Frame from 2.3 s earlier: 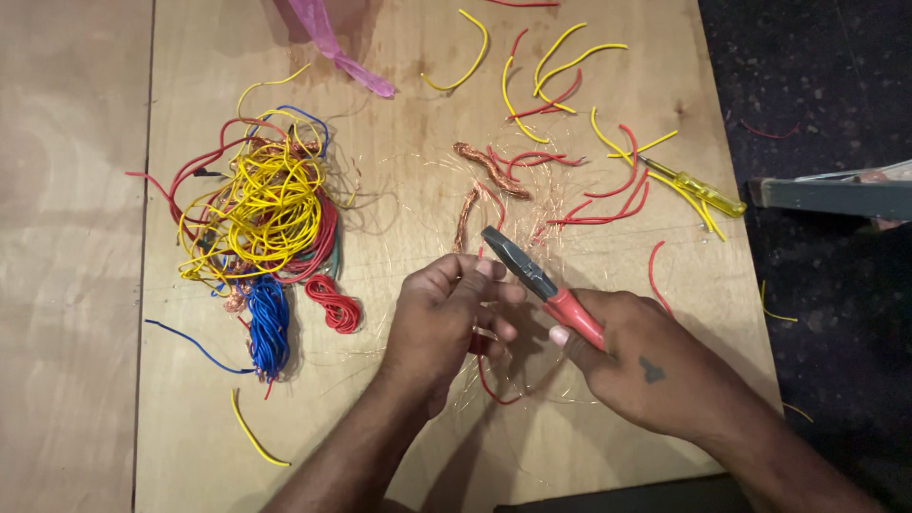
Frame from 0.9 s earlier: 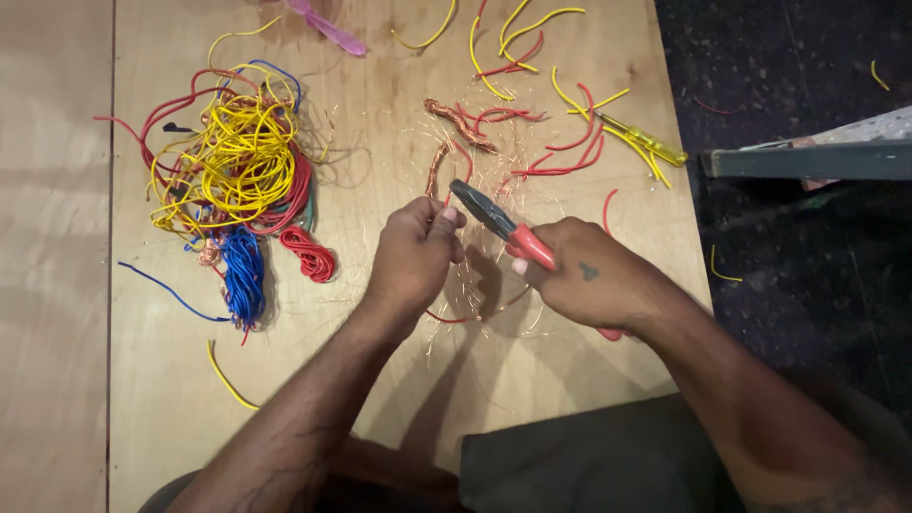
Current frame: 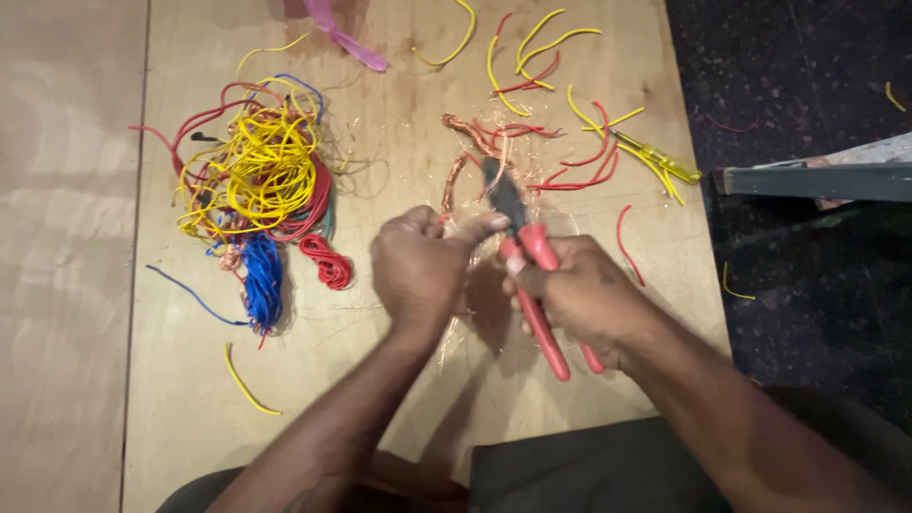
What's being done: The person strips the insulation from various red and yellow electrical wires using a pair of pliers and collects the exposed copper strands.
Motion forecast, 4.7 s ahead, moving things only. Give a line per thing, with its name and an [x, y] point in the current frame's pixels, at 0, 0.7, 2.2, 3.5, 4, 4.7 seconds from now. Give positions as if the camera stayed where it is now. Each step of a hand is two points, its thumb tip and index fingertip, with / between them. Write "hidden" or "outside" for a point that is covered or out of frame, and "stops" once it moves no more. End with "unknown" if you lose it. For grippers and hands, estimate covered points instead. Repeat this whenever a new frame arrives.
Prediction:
partly stripped red wire: [456, 245] [450, 317] [445, 319] [450, 222] [466, 229] [470, 232]
left hand: [500, 222]/[432, 261] [516, 232]/[439, 245] [509, 232]/[440, 244] [506, 212]/[448, 254] [496, 220]/[468, 261] [503, 225]/[471, 272]
right hand: [510, 267]/[499, 270] [522, 280]/[521, 271] [521, 281]/[527, 279] [512, 267]/[494, 267] [504, 263]/[497, 273] [512, 268]/[501, 259]

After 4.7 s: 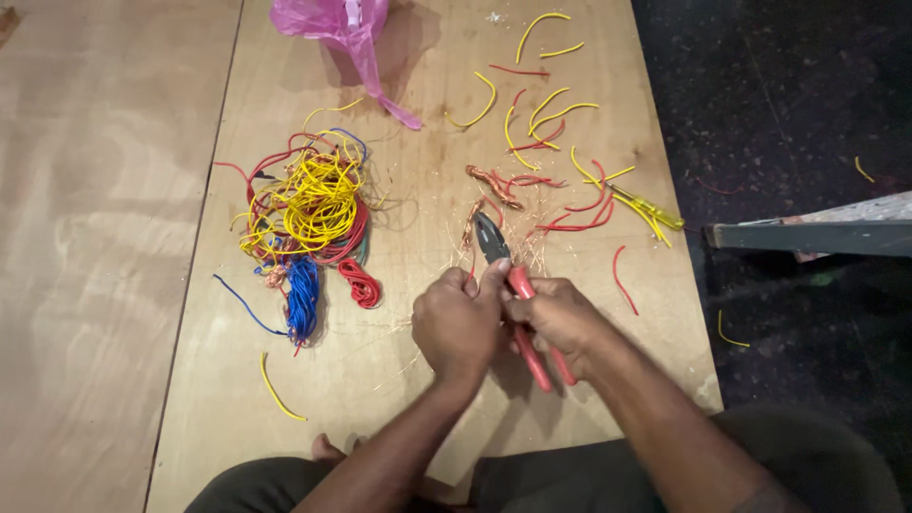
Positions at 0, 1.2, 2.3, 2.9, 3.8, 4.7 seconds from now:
partly stripped red wire: [473, 271] [451, 325] [460, 311] stops
left hand: [501, 265]/[473, 306] [463, 244]/[464, 248] [446, 238]/[454, 248] [454, 240]/[459, 246] stops
right hand: [508, 305]/[499, 298] [513, 317]/[512, 319] [505, 316]/[498, 310] [502, 316]/[499, 312] [506, 314]/[507, 307] [507, 318]/[509, 315]

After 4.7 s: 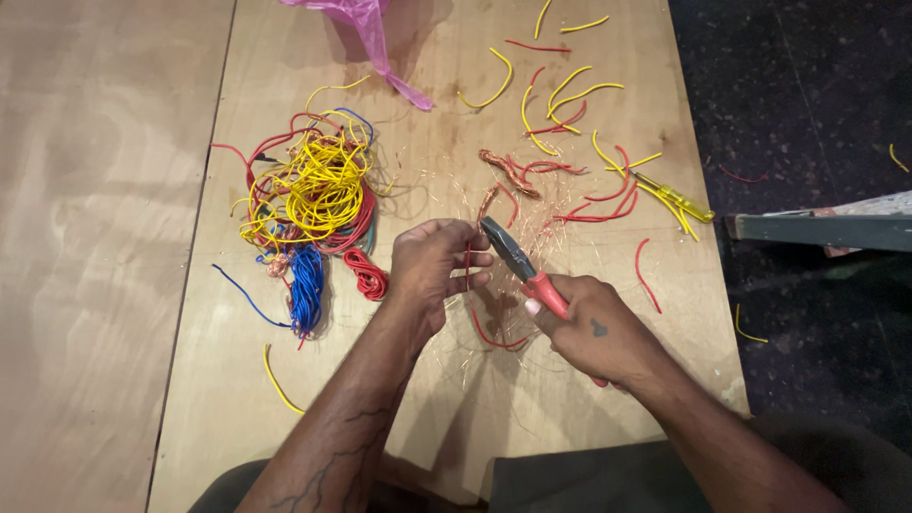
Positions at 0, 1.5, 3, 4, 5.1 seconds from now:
red-handled pliers: [537, 286] [538, 285] [539, 279] [708, 190] [612, 250]
partly stripped red wire: [470, 296] [464, 292] [465, 262] [377, 332] [407, 331]
left hand: [469, 228]/[472, 233] [458, 224]/[462, 232] [471, 245]/[480, 258] [419, 239]/[434, 260] [459, 249]/[474, 267]
right hand: [527, 307]/[528, 303] [523, 306]/[516, 295] [535, 323]/[529, 311] [677, 211]/[682, 205] [621, 295]/[627, 300]

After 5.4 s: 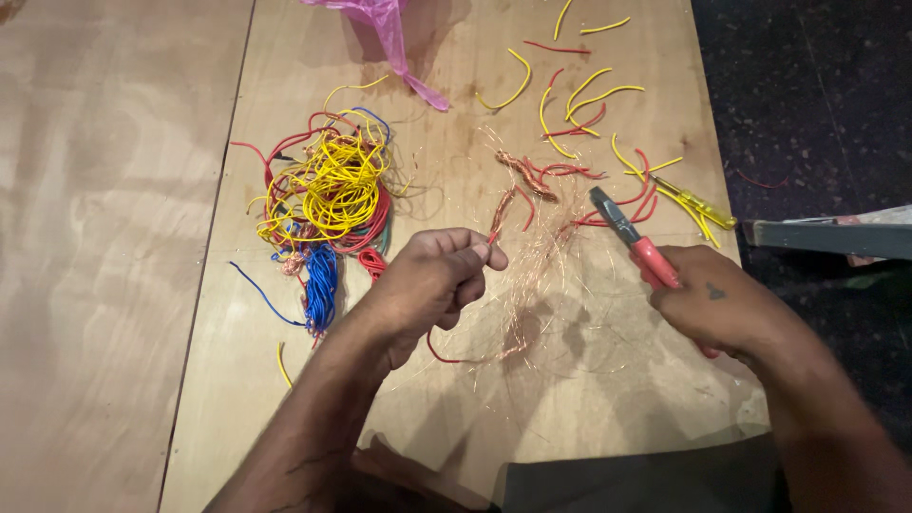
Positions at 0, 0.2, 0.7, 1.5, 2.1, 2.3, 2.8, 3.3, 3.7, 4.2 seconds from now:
red-handled pliers: [644, 252] [663, 249] [657, 251] [594, 271] [594, 269] [596, 268] [643, 242] [667, 245] [590, 277] [591, 271]
partly stripped red wire: [429, 332] [425, 323] [431, 326] [524, 306] [516, 310] [507, 322] [484, 321] [488, 313] [507, 306] [508, 308]
left hand: [482, 252]/[498, 269] [473, 241]/[489, 257] [479, 247]/[493, 263] [548, 277]/[560, 290] [541, 265]/[557, 278] [538, 263]/[555, 280] [509, 251]/[523, 256] [512, 249]/[526, 256] [517, 253]/[531, 258] [517, 255]/[535, 259]
right hand: [666, 297]/[665, 296] [688, 297]/[688, 284] [686, 307]/[670, 236] [604, 327]/[589, 300] [608, 324]/[575, 294] [605, 321]/[569, 289] [640, 291]/[627, 273] [661, 280]/[655, 268] [586, 305]/[581, 312] [584, 298]/[572, 281]

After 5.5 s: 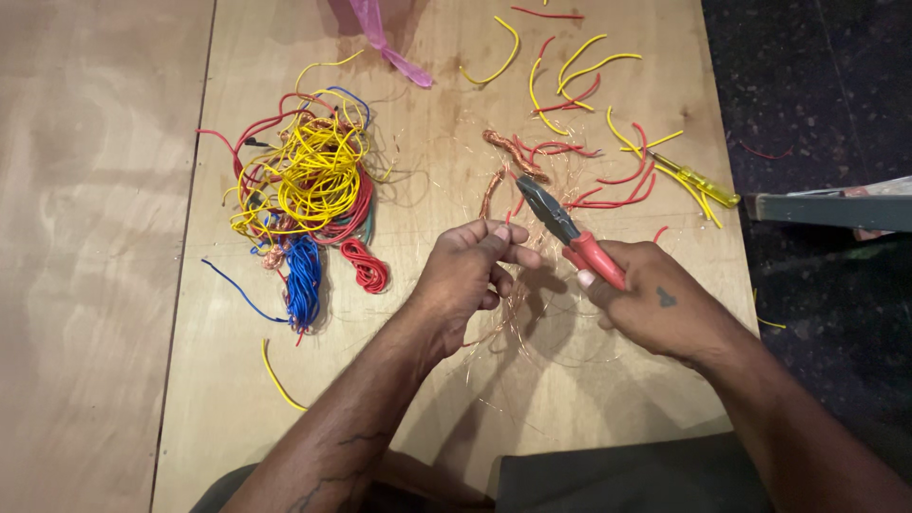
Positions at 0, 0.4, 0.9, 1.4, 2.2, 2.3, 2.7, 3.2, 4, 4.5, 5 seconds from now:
red-handled pliers: [583, 248] [587, 247] [701, 182] [584, 252] [585, 254] [586, 255] [571, 253] [613, 202] [613, 223] [626, 239] [593, 254]
partly stripped red wire: [493, 289] [478, 294] [481, 302] [470, 301] [464, 298] [464, 298] [462, 302] [472, 323] [394, 285] [450, 303] [456, 308]
left hand: [502, 238]/[522, 240] [505, 231]/[523, 236] [517, 251]/[534, 268] [499, 244]/[518, 251] [492, 241]/[508, 247] [491, 239]/[509, 246] [499, 231]/[514, 242] [517, 254]/[534, 270] [390, 203]/[425, 224] [481, 240]/[503, 262] [491, 255]/[507, 270]
right hand: [572, 280]/[566, 270] [581, 283]/[570, 270] [692, 193]/[679, 201] [583, 281]/[573, 278] [574, 285]/[570, 271] [575, 284]/[569, 274] [567, 280]/[561, 295] [601, 235]/[591, 235] [615, 246]/[603, 243] [630, 267]/[634, 261] [618, 303]/[592, 293]

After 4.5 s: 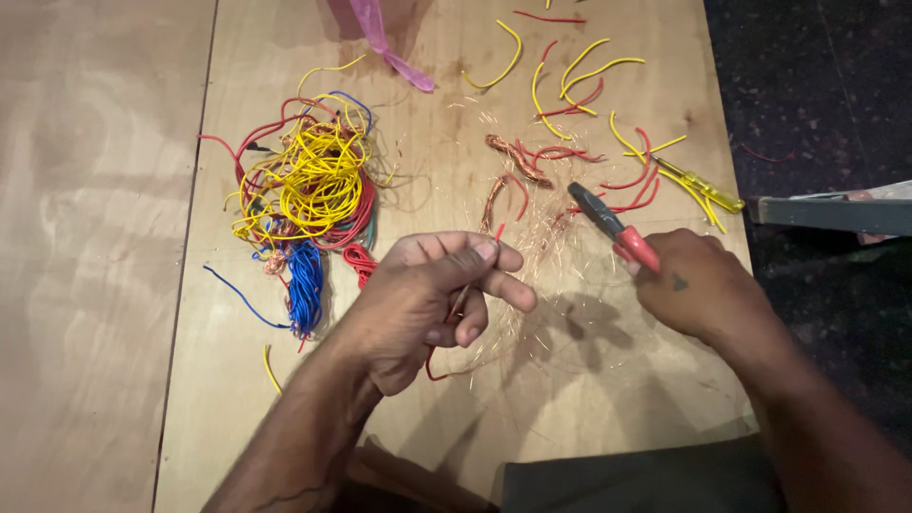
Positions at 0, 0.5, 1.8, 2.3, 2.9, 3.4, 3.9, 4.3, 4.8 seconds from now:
red-handled pliers: [630, 242] [597, 257] [579, 267] [568, 265] [631, 205] [718, 171] [594, 258] [641, 227] [680, 212]
partly stripped red wire: [456, 306] [461, 311] [455, 299] [452, 297] [462, 302] [386, 282] [381, 267] stops
left hand: [487, 243]/[509, 265] [496, 258]/[512, 273] [481, 242]/[498, 249] [484, 241]/[500, 249] [499, 246]/[515, 265] [409, 223]/[438, 246] [389, 201]/[420, 215] stops
right hand: [634, 270]/[638, 264] [622, 306]/[596, 296] [572, 301]/[561, 300] [563, 286]/[557, 307] [625, 217]/[611, 235] [705, 172]/[687, 192] [599, 295]/[594, 281] [649, 267]/[652, 260] [697, 257]/[708, 237]

